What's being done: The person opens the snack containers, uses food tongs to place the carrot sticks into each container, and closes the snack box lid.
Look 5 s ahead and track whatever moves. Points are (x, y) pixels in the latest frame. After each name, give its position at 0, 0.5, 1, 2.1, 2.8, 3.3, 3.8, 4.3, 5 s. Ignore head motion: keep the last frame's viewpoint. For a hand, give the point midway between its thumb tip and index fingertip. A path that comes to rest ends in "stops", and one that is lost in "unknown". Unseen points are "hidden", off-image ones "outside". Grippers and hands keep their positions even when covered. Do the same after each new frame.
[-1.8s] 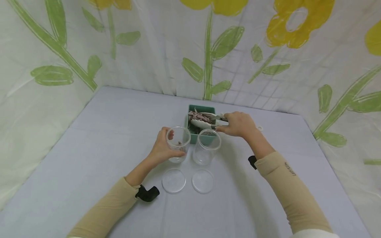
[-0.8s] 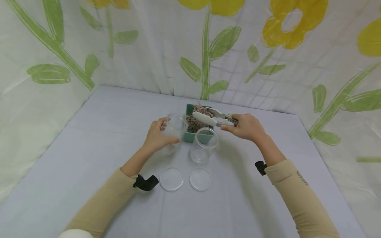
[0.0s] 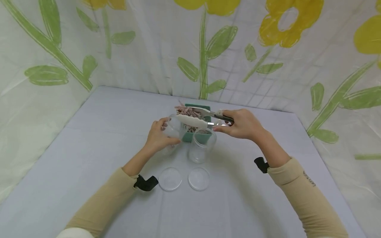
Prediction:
white-tipped metal food tongs: (214, 120) (212, 123) (209, 124) (201, 124) (215, 109) (216, 113) (217, 111) (222, 108) (239, 107)
clear round plastic snack container: (172, 131) (168, 132) (168, 133) (177, 139) (170, 139) (171, 137) (172, 141) (171, 134) (169, 136)
left hand: (171, 129) (166, 131) (166, 133) (177, 139) (166, 133) (167, 131) (168, 134) (165, 130) (167, 131)
right hand: (215, 125) (211, 125) (208, 126) (203, 129) (211, 110) (212, 115) (212, 114) (218, 109) (238, 110)

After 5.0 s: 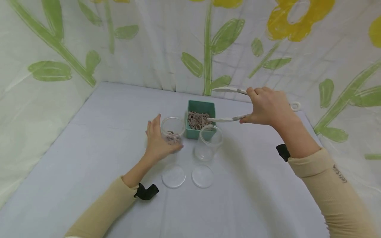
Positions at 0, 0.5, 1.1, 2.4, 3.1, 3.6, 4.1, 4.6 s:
white-tipped metal food tongs: (245, 104) (235, 104) (218, 110) (216, 111) (215, 114) (215, 114) (220, 112) (227, 111)
left hand: (170, 129) (205, 144) (207, 143) (203, 145) stops
right hand: (244, 107) (231, 106) (215, 111) (216, 113) (215, 118) (215, 119) (221, 117) (225, 113)

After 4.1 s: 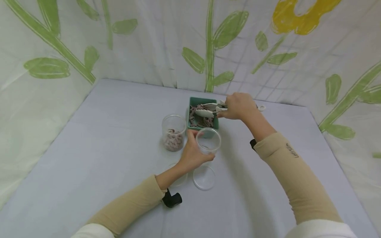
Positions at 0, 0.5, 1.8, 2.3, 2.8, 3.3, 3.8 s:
white-tipped metal food tongs: (223, 110) (230, 109) (244, 139) (249, 137) (252, 116) (227, 109) (218, 110)
right hand: (223, 115) (228, 111) (246, 142) (249, 139) (249, 119) (226, 110) (216, 111)

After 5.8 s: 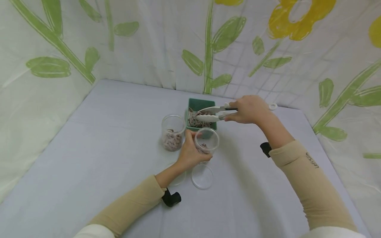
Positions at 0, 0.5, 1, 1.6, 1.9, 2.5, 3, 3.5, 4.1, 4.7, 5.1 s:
white-tipped metal food tongs: (226, 113) (245, 122) (244, 132) (247, 108) (231, 98) (219, 106) (216, 107) (219, 107) (218, 110) (220, 112) (225, 112)
right hand: (225, 114) (244, 123) (245, 134) (245, 108) (230, 103) (219, 110) (215, 107) (219, 110) (218, 116) (220, 119) (222, 117)

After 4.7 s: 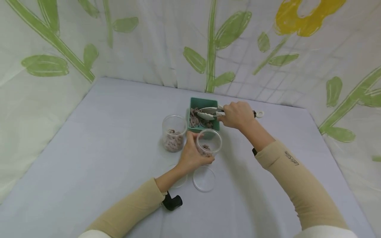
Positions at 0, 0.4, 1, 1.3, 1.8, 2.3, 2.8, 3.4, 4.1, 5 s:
white-tipped metal food tongs: (223, 112) (228, 112) (242, 115) (250, 123) (252, 138) (250, 141) (258, 115) (220, 111) (220, 108) (231, 112)
right hand: (223, 119) (225, 117) (240, 117) (251, 125) (253, 140) (253, 143) (257, 118) (217, 114) (221, 111) (230, 116)

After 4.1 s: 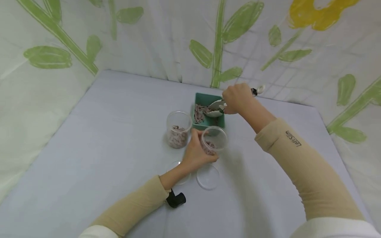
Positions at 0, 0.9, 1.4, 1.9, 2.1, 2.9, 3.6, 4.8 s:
white-tipped metal food tongs: (226, 105) (238, 110) (256, 118) (259, 136) (258, 137) (281, 126) (262, 134) (237, 145)
right hand: (227, 108) (237, 114) (255, 122) (259, 137) (258, 138) (276, 133) (258, 138) (235, 135)

